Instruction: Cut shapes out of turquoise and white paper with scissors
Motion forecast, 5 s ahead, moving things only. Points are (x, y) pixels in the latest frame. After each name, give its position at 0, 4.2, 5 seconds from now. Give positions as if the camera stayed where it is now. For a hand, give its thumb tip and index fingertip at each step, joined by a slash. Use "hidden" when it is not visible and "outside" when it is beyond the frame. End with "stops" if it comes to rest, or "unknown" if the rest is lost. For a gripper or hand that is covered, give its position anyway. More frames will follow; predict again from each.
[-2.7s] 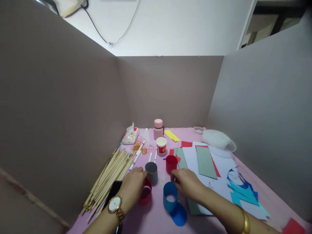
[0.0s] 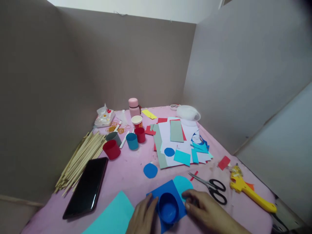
dark blue paper cylinder on blue square base: (168, 207) (122, 166) (122, 166)
turquoise paper circle: (183, 186) (182, 191) (180, 193)
left hand: outside/(157, 198) (172, 187)/(169, 171) unknown
right hand: (185, 206)/(180, 201) (175, 133)/(174, 132) (187, 199)/(184, 190)

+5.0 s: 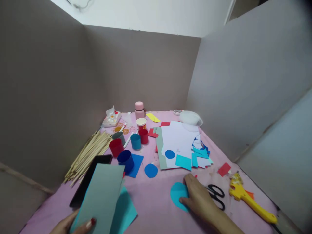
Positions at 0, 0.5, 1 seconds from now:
turquoise paper circle: (179, 194) (182, 159) (201, 159)
small turquoise paper rectangle: (184, 162) (182, 165) (196, 162)
right hand: (185, 201)/(183, 191) (181, 158)/(183, 156) (199, 151)/(201, 145)

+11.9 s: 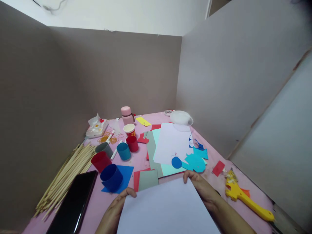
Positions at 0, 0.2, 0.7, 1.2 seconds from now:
left hand: (135, 190)/(134, 196) (136, 188)/(136, 194) (139, 189)/(133, 177) (142, 186)/(139, 181)
right hand: (182, 181)/(187, 182) (182, 182)/(186, 182) (183, 180)/(180, 177) (183, 179)/(183, 177)

